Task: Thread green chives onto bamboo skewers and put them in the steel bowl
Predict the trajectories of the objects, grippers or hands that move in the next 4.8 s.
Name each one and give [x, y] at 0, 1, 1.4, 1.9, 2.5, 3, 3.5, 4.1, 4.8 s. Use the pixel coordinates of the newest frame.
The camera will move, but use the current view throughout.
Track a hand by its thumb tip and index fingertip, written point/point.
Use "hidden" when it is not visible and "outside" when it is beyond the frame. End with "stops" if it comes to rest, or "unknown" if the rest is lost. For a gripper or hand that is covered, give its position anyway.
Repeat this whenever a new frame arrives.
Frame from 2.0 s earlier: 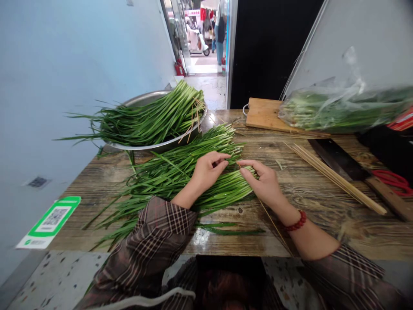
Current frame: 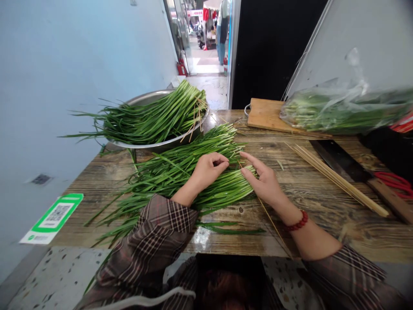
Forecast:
green chive stalk: [231, 164] [235, 166] [231, 168] [234, 174] hidden hidden hidden hidden hidden
green chive stalk: hidden hidden hidden hidden hidden [224, 164] [231, 164] stops
left hand: [227, 163]/[229, 166] [233, 165]/[235, 169] [229, 164]/[231, 168] [231, 180]/[236, 182] [223, 183]/[226, 186] [226, 161]/[225, 159] [230, 165]/[230, 165] [232, 166]/[234, 164] [232, 166]/[235, 165]
right hand: [243, 170]/[240, 155] [242, 171]/[239, 158] [242, 172]/[241, 169] [241, 176]/[240, 172] [240, 178]/[238, 175] [241, 174]/[237, 166] stops

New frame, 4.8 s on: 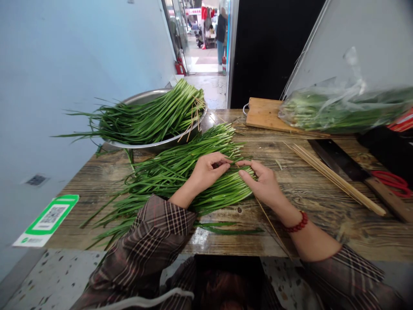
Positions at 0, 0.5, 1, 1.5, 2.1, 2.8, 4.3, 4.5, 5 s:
left hand: [230, 166]/[233, 165] [223, 158]/[227, 156] [217, 160]/[218, 155] [211, 152]/[213, 154] [228, 161]/[234, 158] [227, 158]/[226, 155] [227, 164]/[231, 164] stops
right hand: [241, 172]/[236, 166] [241, 172]/[241, 163] [241, 173]/[239, 168] [241, 173]/[240, 168] [241, 173]/[239, 168] [241, 172]/[236, 165] [241, 172]/[236, 165] [241, 172]/[236, 165] [240, 172]/[239, 155]

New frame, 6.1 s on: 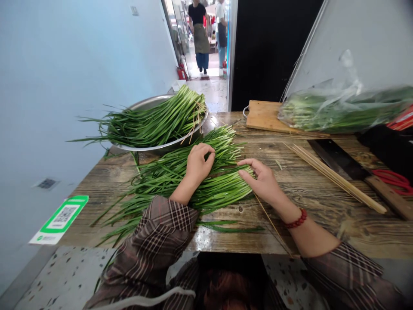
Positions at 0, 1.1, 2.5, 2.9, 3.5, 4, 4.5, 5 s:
green chive stalk: [216, 154] [232, 162] [232, 167] [233, 168] [236, 171] hidden hidden hidden
green chive stalk: hidden hidden hidden hidden hidden hidden [220, 159] [231, 161]
left hand: [213, 154]/[216, 156] [233, 163]/[234, 168] [235, 166]/[234, 171] [235, 168]/[234, 172] [237, 172]/[236, 178] [217, 160]/[218, 156] [218, 161]/[223, 157] [229, 164]/[231, 166]
right hand: [241, 172]/[238, 166] [241, 172]/[236, 165] [240, 173]/[235, 167] [240, 174]/[238, 156] [239, 173]/[241, 169] [240, 172]/[239, 164] stops

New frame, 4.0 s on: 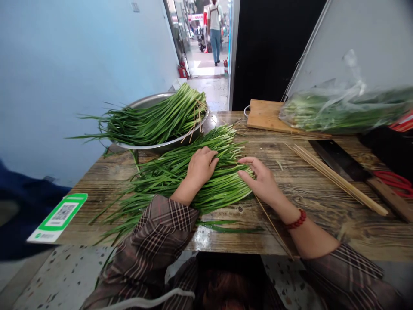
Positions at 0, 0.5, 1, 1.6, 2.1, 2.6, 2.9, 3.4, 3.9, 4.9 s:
bamboo skewer threaded with green chives: [239, 183] [240, 183] [241, 183] [240, 182] [241, 182] [240, 182] [240, 182] [240, 182] [233, 162] [232, 164]
green chive stalk: hidden [220, 159] [232, 161] [232, 163] [232, 163] [233, 163] [233, 164] [237, 165] hidden hidden
left hand: [217, 159]/[218, 155] [218, 161]/[224, 157] [229, 163]/[231, 166] [229, 165]/[234, 163] [229, 165]/[234, 163] [230, 165]/[235, 164] [229, 166]/[236, 165] [236, 166]/[240, 166] [230, 154]/[223, 163] [229, 154]/[223, 165]
right hand: [240, 172]/[239, 163] [241, 171]/[238, 163] [241, 171]/[237, 165] [241, 172]/[236, 165] [241, 171]/[236, 165] [241, 171]/[238, 163] [241, 171]/[240, 157] [241, 170]/[242, 164] [255, 159]/[249, 163] [247, 170]/[239, 171]

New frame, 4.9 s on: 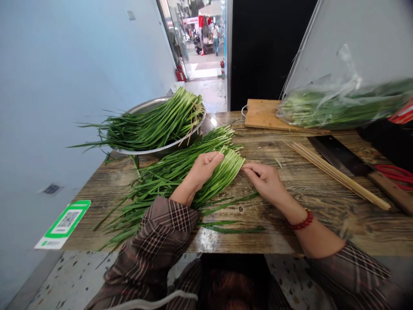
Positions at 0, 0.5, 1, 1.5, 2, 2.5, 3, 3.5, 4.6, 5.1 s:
bamboo skewer threaded with green chives: [230, 164] [231, 166] [233, 168] [234, 171] [232, 179] [235, 180] [240, 186] [242, 186] stops
green chive stalk: hidden hidden hidden hidden hidden hidden hidden hidden [223, 154] [236, 162]
left hand: [227, 155]/[221, 167] [230, 157]/[224, 167] [231, 159]/[225, 169] [232, 164]/[227, 172] [233, 166]/[226, 174] [232, 170]/[232, 176] [209, 153]/[213, 151] [220, 161]/[223, 163] [224, 156]/[221, 152] [235, 166]/[236, 163]
right hand: [245, 170]/[238, 172] [244, 171]/[237, 174] [244, 172]/[245, 181] [241, 159]/[239, 157] [232, 159]/[233, 166] [235, 160]/[234, 166] [242, 170]/[241, 175] [244, 172]/[240, 174] [244, 171]/[240, 173] [245, 172]/[237, 169]

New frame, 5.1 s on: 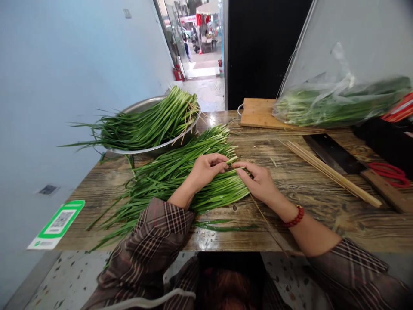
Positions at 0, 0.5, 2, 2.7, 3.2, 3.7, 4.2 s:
bamboo skewer threaded with green chives: [237, 183] [238, 184] [237, 184] [237, 185] [237, 187] [237, 184] [224, 161]
green chive stalk: [230, 161] [229, 162] [230, 163] [229, 164] [229, 166] [235, 168] hidden
left hand: [229, 165]/[230, 163] [227, 165]/[229, 165] [229, 168]/[230, 169] [228, 166]/[229, 168] [228, 169]/[230, 171] [237, 172]/[235, 178] [216, 148]/[211, 162]
right hand: [239, 171]/[231, 168] [239, 172]/[230, 166] [239, 174]/[230, 169] [238, 174]/[231, 167] [237, 175]/[232, 162] [239, 169]/[235, 166] [245, 173]/[242, 175]

